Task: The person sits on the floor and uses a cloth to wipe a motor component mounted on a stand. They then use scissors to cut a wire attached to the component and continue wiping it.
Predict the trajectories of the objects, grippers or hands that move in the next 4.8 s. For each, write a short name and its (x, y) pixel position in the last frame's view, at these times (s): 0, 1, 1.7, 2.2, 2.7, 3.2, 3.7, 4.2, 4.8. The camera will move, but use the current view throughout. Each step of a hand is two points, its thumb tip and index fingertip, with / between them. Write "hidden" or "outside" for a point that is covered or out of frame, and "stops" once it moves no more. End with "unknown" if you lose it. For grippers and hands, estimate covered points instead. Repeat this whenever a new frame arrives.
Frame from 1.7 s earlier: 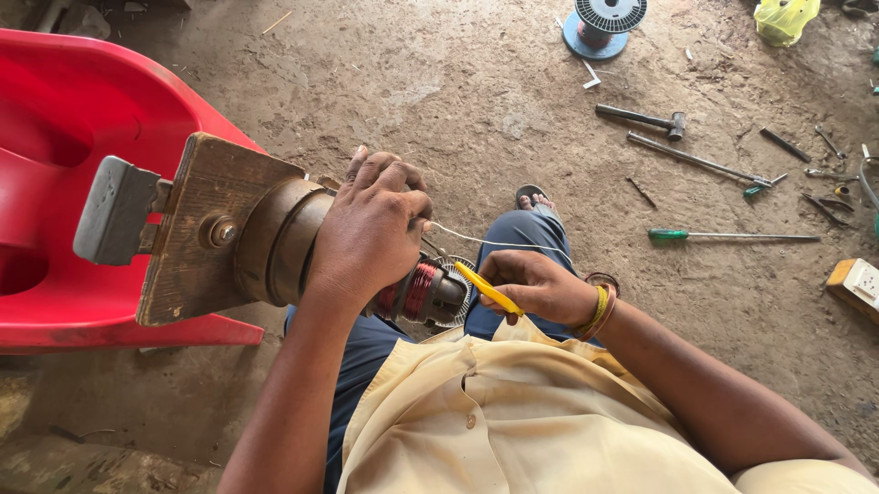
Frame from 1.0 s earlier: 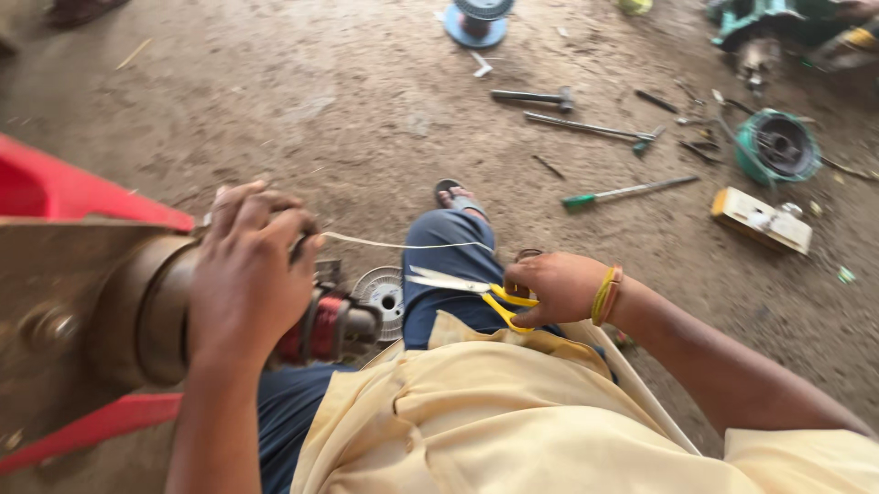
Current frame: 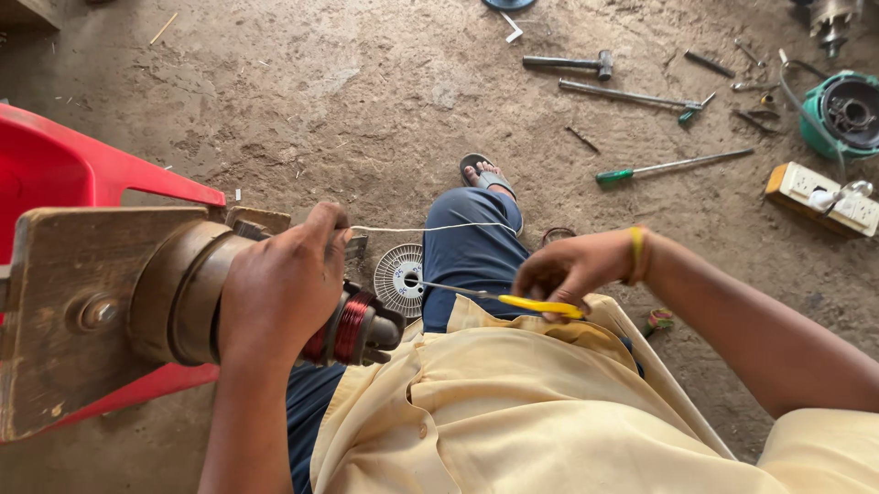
yellow-handled scissors: (503, 298) (424, 280) (524, 298) (511, 284) (569, 333) (593, 345) stops
white string: (433, 229) (446, 228) (433, 243) (426, 248) (429, 246) (413, 253) (371, 264) (479, 234) (482, 240)
left hand: (346, 236)/(333, 229) (352, 241)/(339, 233) (345, 252)/(338, 239) (343, 255)/(340, 246) (345, 255)/(346, 241) (357, 257)/(344, 256) (358, 268)/(339, 268) (353, 261)/(338, 259) (353, 254)/(336, 252)
right hand: (544, 315)/(517, 303) (448, 296)/(433, 299) (564, 323)/(532, 303) (521, 304)/(509, 275) (566, 347)/(553, 331) (483, 302)/(470, 268) (381, 270)/(373, 261) (390, 286)/(390, 280) (389, 321)/(362, 321)

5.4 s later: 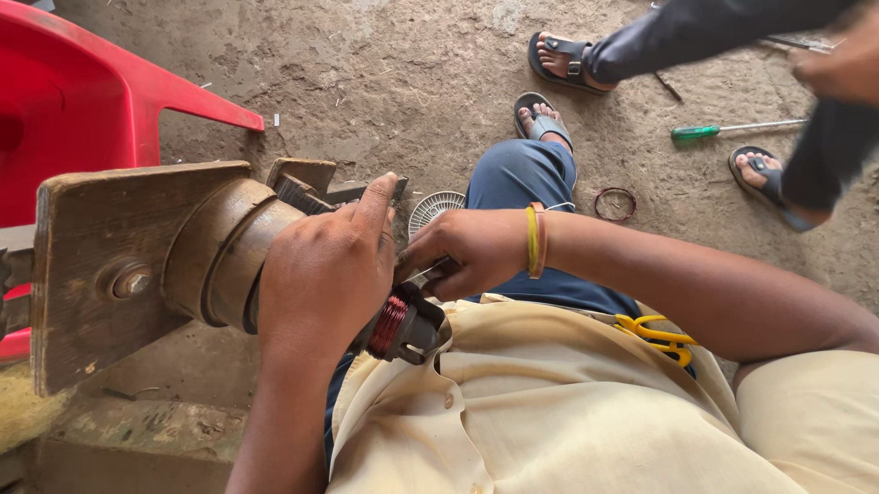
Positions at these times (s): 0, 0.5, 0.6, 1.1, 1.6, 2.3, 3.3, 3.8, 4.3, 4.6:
white string: (556, 207) (557, 209) (559, 208) (553, 210) (536, 216) (528, 221) (552, 207) (557, 207) stops
left hand: (386, 224)/(387, 179) (402, 222)/(395, 189) (408, 229)/(402, 209) (420, 317)/(403, 296) (418, 295)/(404, 262) (396, 265)/(383, 237) (402, 248)/(391, 233) (406, 254)/(398, 249) (409, 261)/(407, 253) (416, 277)/(409, 270)
right hand: (435, 299)/(394, 290) (424, 310)/(397, 300) (426, 307)/(409, 299) (430, 309)/(415, 308) (437, 311)/(418, 290) (431, 310)/(413, 288) (434, 307)/(427, 289) (421, 317)/(410, 305) stops

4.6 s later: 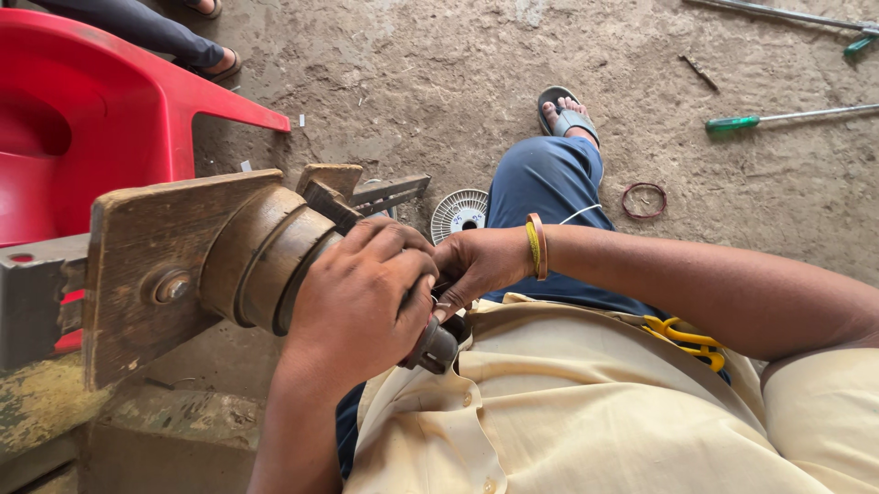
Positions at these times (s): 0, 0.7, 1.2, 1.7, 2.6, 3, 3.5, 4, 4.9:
white string: (577, 214) (570, 220) (562, 236) (548, 243) (553, 245) (553, 242) stops
left hand: (430, 281)/(424, 274) (440, 304)/(428, 275) (427, 269)/(417, 250) (431, 276)/(416, 259) (414, 276)/(406, 267) (417, 282)/(407, 272) (420, 270)/(407, 257) (415, 273)/(404, 252) (445, 264)/(437, 247)
right hand: (441, 316)/(420, 308) (459, 307)/(464, 291) (443, 284)/(443, 290) (448, 273)/(440, 276) (447, 278)/(440, 278) (446, 270)/(437, 275) (446, 268)/(438, 271) (455, 296)/(449, 290) (467, 255)/(460, 256)

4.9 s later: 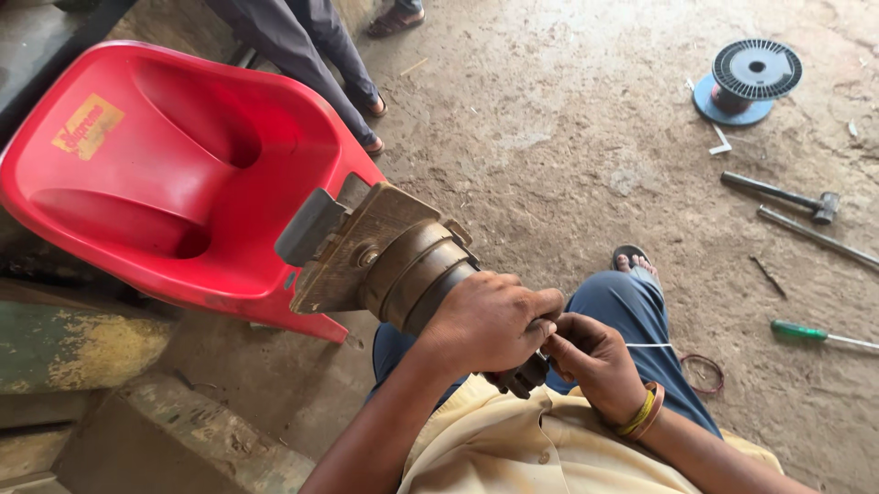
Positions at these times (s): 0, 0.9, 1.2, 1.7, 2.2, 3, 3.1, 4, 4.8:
yellow-handled scissors: hidden hidden hidden hidden hidden hidden hidden outside (600, 398)
white string: (644, 346) (655, 351) (652, 348) (653, 347) (676, 348) (613, 331) stops
left hand: (550, 330)/(545, 315) (537, 338)/(541, 316) (532, 333)/(536, 314) (532, 321)/(533, 296) (543, 336)/(542, 326) (552, 297)/(553, 293) (555, 295)/(559, 290) (548, 300)/(542, 286) (546, 298)/(542, 289)
right hand: (551, 338)/(541, 338) (541, 340)/(539, 339) (545, 340)/(534, 338) (540, 346)/(534, 342) (570, 348)/(565, 342) (701, 468)/(688, 439) (705, 472)/(693, 443) outside (604, 452)/(597, 411)

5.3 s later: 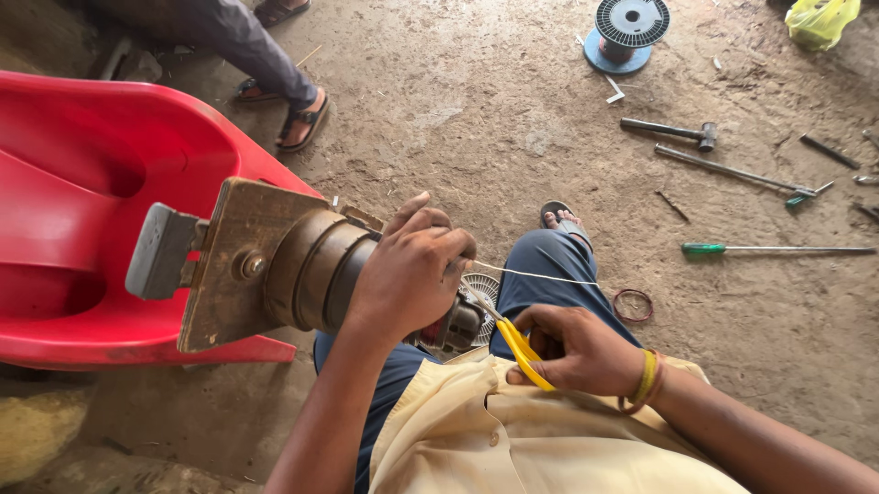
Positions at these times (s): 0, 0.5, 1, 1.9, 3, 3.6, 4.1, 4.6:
yellow-handled scissors: (510, 333) (502, 330) (516, 327) (596, 327) (646, 354) (674, 332) (629, 345) (667, 408)
white string: (536, 276) (548, 270) (547, 271) (545, 268) (542, 271) (541, 285) (538, 290) (544, 292)
left hand: (467, 263)/(465, 258) (464, 275)/(471, 271) (471, 275)/(474, 267) (470, 287)/(473, 274) (477, 278)/(474, 267) (484, 267)/(474, 261) (492, 262)/(481, 255) (491, 267)/(483, 258)
right hand: (513, 380)/(517, 347) (504, 379)/(507, 349) (533, 379)/(525, 339) (643, 373)/(612, 332) (638, 378)/(610, 334) (664, 341)/(651, 313) (629, 355)/(644, 349) (655, 415)/(642, 398)

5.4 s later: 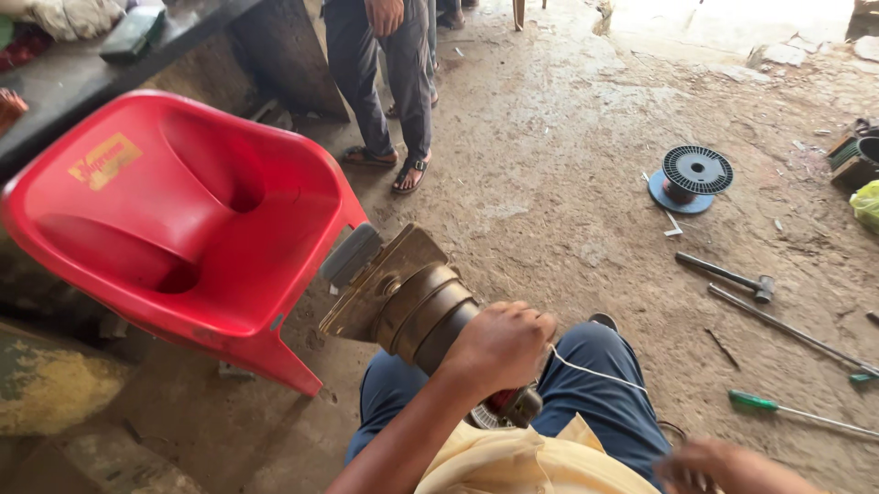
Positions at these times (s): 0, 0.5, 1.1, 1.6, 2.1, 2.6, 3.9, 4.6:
white string: (595, 373) (596, 369) (602, 363) (596, 369) (592, 364) (590, 361) (587, 345) (624, 363)
thin metal tool: hidden hidden hidden hidden hidden hidden (691, 334) (581, 395)
left hand: (546, 348)/(538, 340) (537, 345)/(527, 337) (542, 343)/(530, 339) (539, 341)/(528, 336) (539, 339)/(528, 334) (539, 339)/(527, 336) (540, 326)/(532, 320) (543, 326)/(525, 323)
right hand: (669, 487)/(653, 479) outside outside outside outside (830, 483)/outside (660, 341)/(643, 318) (616, 423)/(610, 402)

